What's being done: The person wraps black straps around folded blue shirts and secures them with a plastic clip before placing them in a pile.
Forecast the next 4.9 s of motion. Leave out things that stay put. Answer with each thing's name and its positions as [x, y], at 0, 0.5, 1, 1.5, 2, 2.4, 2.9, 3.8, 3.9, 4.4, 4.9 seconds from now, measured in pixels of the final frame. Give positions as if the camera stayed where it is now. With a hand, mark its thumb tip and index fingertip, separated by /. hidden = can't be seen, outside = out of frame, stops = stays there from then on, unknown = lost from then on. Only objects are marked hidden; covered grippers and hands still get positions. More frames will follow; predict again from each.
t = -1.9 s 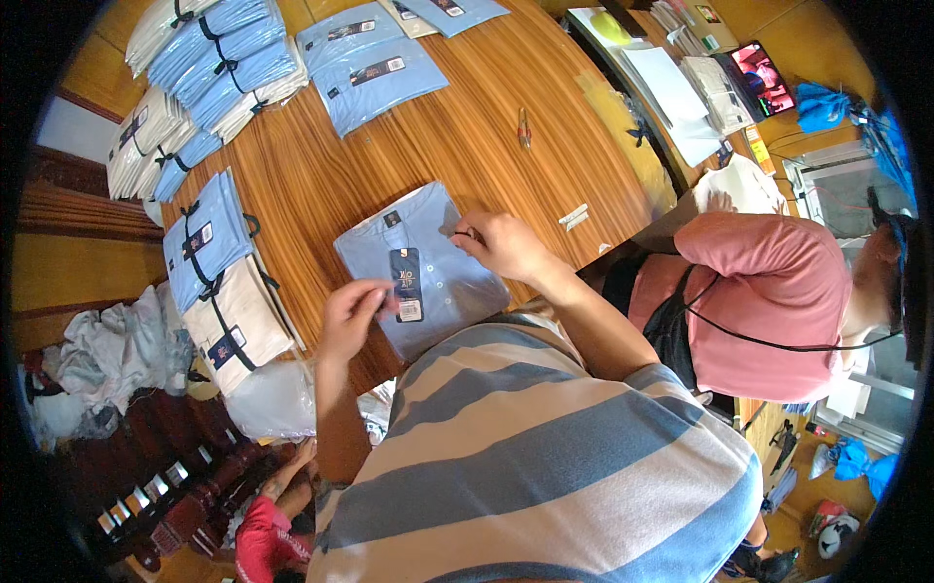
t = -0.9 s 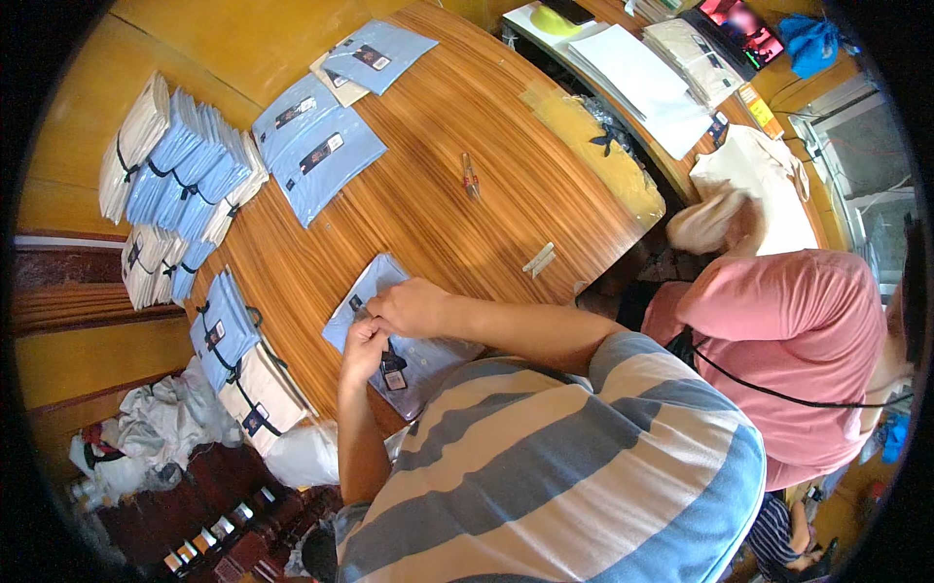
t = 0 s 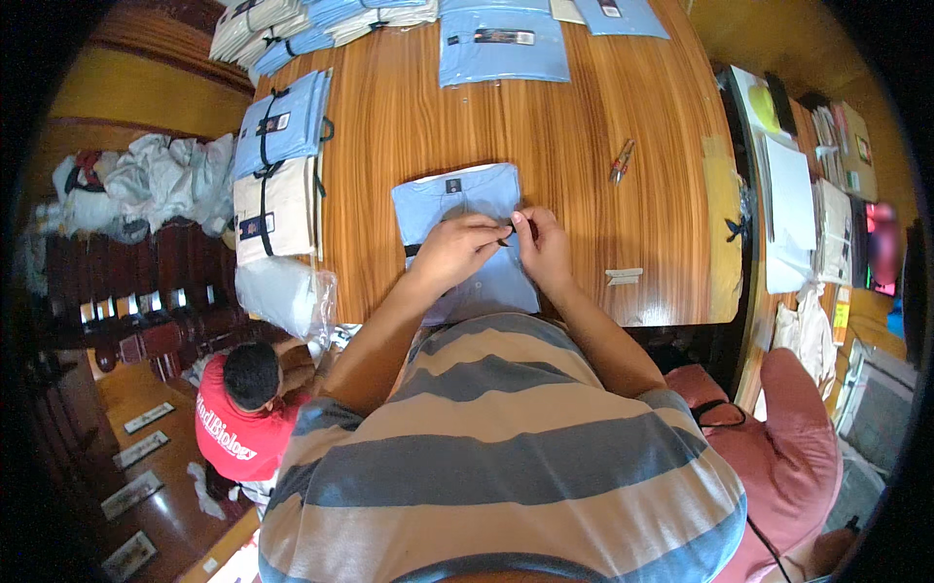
stack of bagged blue shirts: [464, 245] [470, 239] [471, 233] [478, 233] [477, 232] [479, 235] [469, 233] [478, 228] [481, 229] [494, 221] [506, 220]
black fabric strap: [505, 239] [513, 245] [468, 235] [480, 221] [479, 223] [478, 227] [473, 229] [480, 234] [483, 241] [496, 239] [507, 208]
left hand: [495, 243]/[502, 232] [504, 259]/[488, 258] [439, 246]/[428, 257] [446, 220]/[452, 226] [457, 226]/[455, 240] [457, 228]/[461, 235] [451, 232]/[450, 237] [465, 235]/[462, 239] [467, 238]/[461, 243] [487, 227]/[486, 240] [514, 217]/[508, 235]
right hand: [513, 219]/[516, 223] [500, 272]/[514, 237] [488, 287]/[500, 237] [520, 233]/[526, 222] [519, 229]/[523, 200] [528, 236]/[525, 206] [518, 232]/[517, 220] [507, 244]/[518, 234] [502, 246]/[520, 243] [500, 262]/[528, 246] [512, 243]/[511, 230]

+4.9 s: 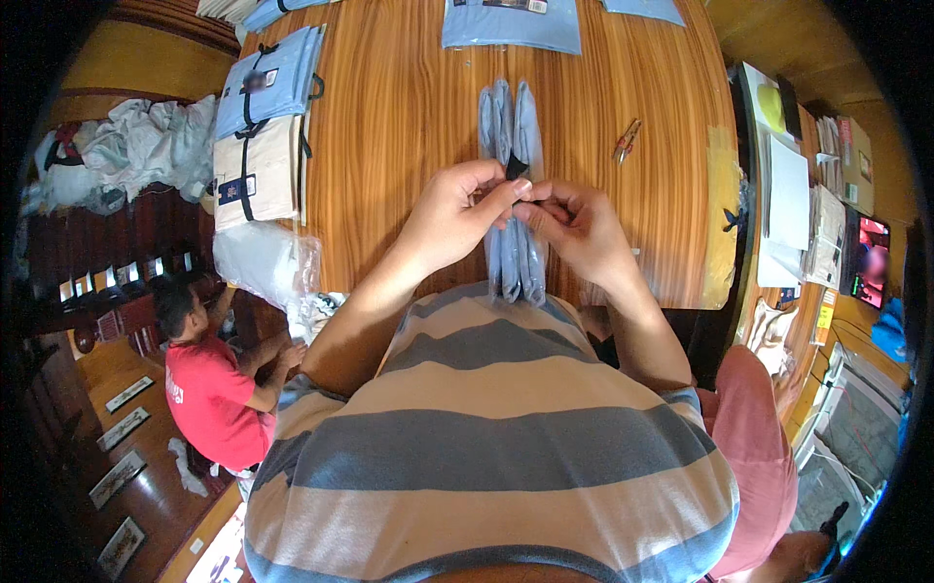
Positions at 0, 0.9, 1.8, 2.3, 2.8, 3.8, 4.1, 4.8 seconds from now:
stack of bagged blue shirts: [512, 189] [521, 193] [552, 193] [564, 206] [570, 202] [556, 205] [557, 205] [566, 214]
black fabric strap: [517, 178] [523, 190] [549, 190] [548, 219] [558, 209] [576, 194] [574, 198] [577, 210]
left hand: [525, 188]/[515, 206] [538, 199]/[512, 203] [475, 140]/[486, 176] [542, 219]/[556, 167] [543, 218]/[545, 197] [566, 204]/[572, 187] [565, 189]/[574, 180] [567, 192]/[575, 190]
right hand: [519, 214]/[517, 201] [537, 222]/[550, 196] [663, 156]/[652, 201] [561, 222]/[560, 196] [571, 205]/[576, 194] [574, 191]/[582, 187] [580, 225]/[594, 222] [573, 231]/[584, 216]

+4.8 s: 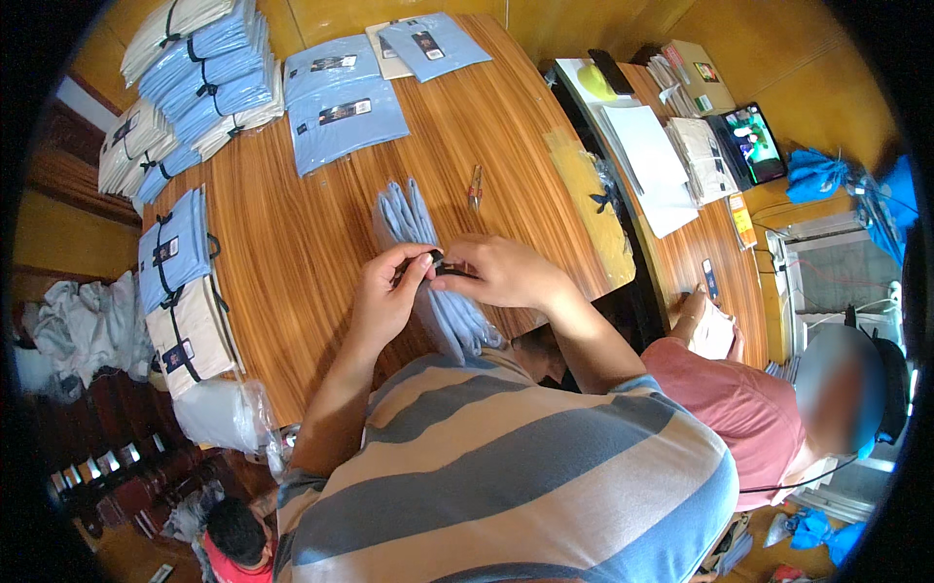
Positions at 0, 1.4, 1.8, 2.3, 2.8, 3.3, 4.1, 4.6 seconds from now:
stack of bagged blue shirts: [433, 274] [434, 273] [434, 274] [433, 273] [434, 273] [426, 271] [382, 282] [370, 287]
black fabric strap: [441, 267] [442, 271] [436, 280] [437, 281] [427, 278] [442, 283] [345, 306] [364, 282]
left hand: [426, 257]/[434, 252] [429, 295]/[439, 280] [422, 293]/[428, 281] [424, 293]/[429, 285] [428, 277]/[426, 264] [438, 273]/[434, 271] [368, 323]/[365, 314] [394, 311]/[344, 283]
right hand: [441, 285]/[451, 269] [445, 266]/[438, 272] [442, 279]/[437, 279] [438, 274]/[437, 275] [439, 270]/[438, 260] [461, 319]/[460, 305] [368, 308]/[366, 283] [389, 253]/[391, 215]

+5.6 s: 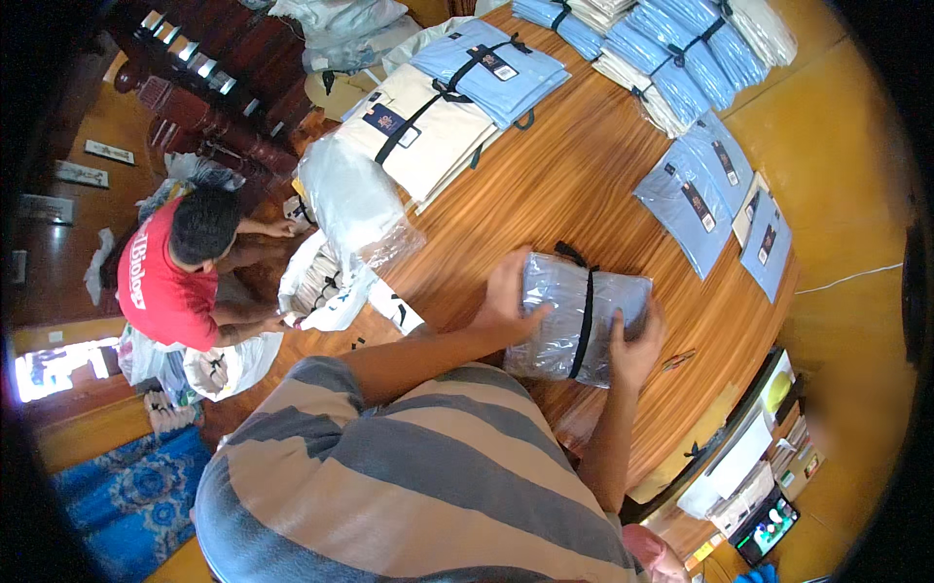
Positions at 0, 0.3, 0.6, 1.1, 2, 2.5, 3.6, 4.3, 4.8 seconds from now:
stack of bagged blue shirts: [581, 321] [575, 333] [583, 327] [555, 296] [414, 130] [421, 117] stops
black fabric strap: [587, 306] [586, 321] [584, 314] [553, 302] [403, 115] [410, 97] stops
bagged blue shirt pack with dark tag: [686, 208] [686, 208] [686, 208] [686, 208] [686, 208] [686, 208] [768, 185] [727, 172] [689, 223]
bagged blue shirt pack with dark tag: [719, 157] [719, 157] [719, 157] [719, 157] [719, 157] [719, 157] [719, 157] [718, 175] [680, 208]
left hand: [551, 312]/[534, 256] [543, 305]/[528, 295] [508, 239]/[536, 252] [519, 260]/[509, 243] [381, 96]/[375, 95] [427, 139]/[420, 96] [522, 263]/[533, 219] [524, 263]/[531, 222] [533, 257]/[535, 221]
right hand: [622, 312]/[651, 295] [626, 342]/[624, 348] [618, 384]/[635, 379] [592, 337]/[591, 339] [567, 238]/[586, 235] [636, 290]/[664, 286] [790, 226]/[800, 217] [729, 198]/[722, 194] [688, 244]/[693, 246]

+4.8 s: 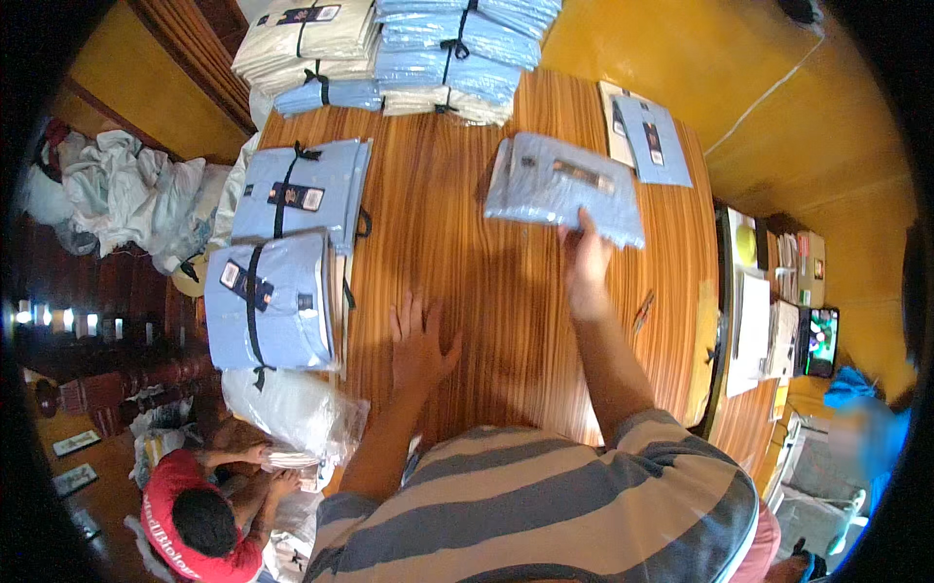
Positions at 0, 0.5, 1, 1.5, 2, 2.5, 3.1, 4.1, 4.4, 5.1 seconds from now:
bagged blue shirt pack with dark tag: [569, 187] [509, 359] [494, 369] [515, 366] [535, 375] [535, 375] [535, 375] [535, 375] [535, 375] [536, 364]
bagged blue shirt pack with dark tag: [552, 184] [502, 276] [514, 310] [517, 299] [524, 306] [524, 306] [524, 306] [524, 306] [524, 306] [530, 297]
dark navy fabric strap: [714, 354] [714, 354] [714, 354] [715, 353] [711, 348] [691, 354] [612, 406] [581, 383] [538, 415] [535, 380]
left hand: [458, 333]/[436, 302] [451, 321]/[430, 301] [475, 363]/[440, 332] [488, 361]/[451, 364] [496, 376]/[467, 362] [543, 396]/[550, 368] [592, 410]/[595, 403] [485, 398]/[494, 404] [558, 414]/[549, 365] [504, 367]/[481, 344]
right hand: [581, 212]/[587, 207] [554, 357]/[570, 339] [539, 381]/[546, 398] [713, 352]/[716, 360] [708, 347]/[715, 351] [709, 386]/[705, 378] [629, 399]/[637, 373] [691, 324]/[699, 313] [553, 466]/[535, 417] [561, 379]/[569, 364]

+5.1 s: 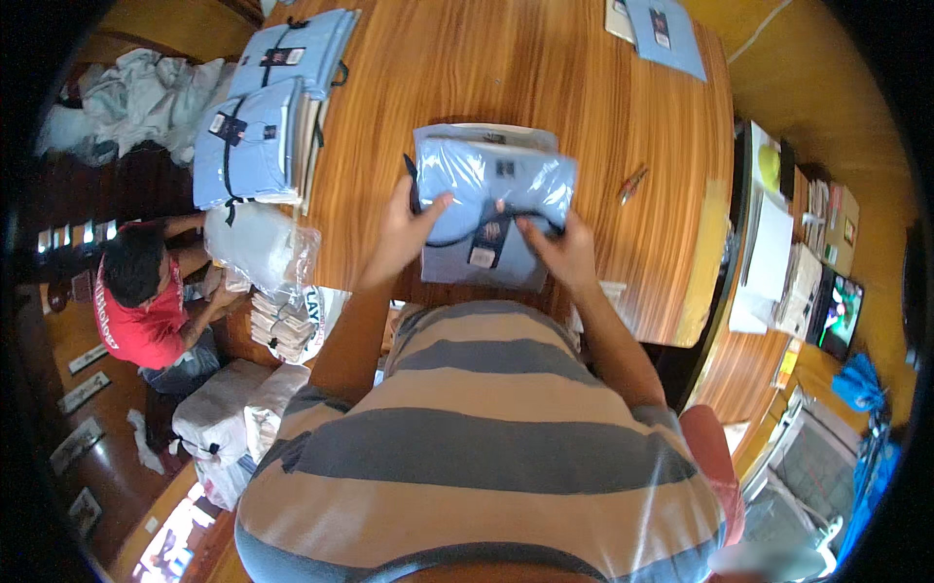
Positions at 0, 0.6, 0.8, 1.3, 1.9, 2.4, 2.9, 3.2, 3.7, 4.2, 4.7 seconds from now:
bagged blue shirt pack with dark tag: [492, 208] [505, 273] [505, 280] [501, 297] [500, 231] [505, 239] stops
bagged blue shirt pack with dark tag: [489, 136] [509, 244] [509, 248] [507, 272] [511, 203] [513, 163] [513, 163] [513, 163] [513, 163] [513, 163] hidden
dark navy fabric strap: [489, 226] [487, 297] [511, 303] [476, 207] [433, 218] [408, 225] [536, 228] [531, 221] [534, 220] [550, 231] [541, 237]
left hand: [453, 205]/[435, 182] [445, 280]/[444, 232] [451, 290]/[457, 238] [436, 321]/[459, 269] [462, 199]/[450, 206] [359, 194]/[369, 189] [541, 233]/[550, 228] [544, 222]/[544, 224] [537, 217]/[536, 223] [538, 224]/[543, 219] [541, 242]/[535, 230]
right hand: [521, 230]/[535, 220] [542, 306]/[549, 281] [586, 340]/[602, 321] [569, 200]/[546, 213] [547, 229]/[559, 237] [568, 256]/[582, 263] [538, 231]/[553, 228] [535, 261]/[556, 249] [545, 246]/[554, 245] [560, 237]/[564, 232] [553, 165]/[556, 158]

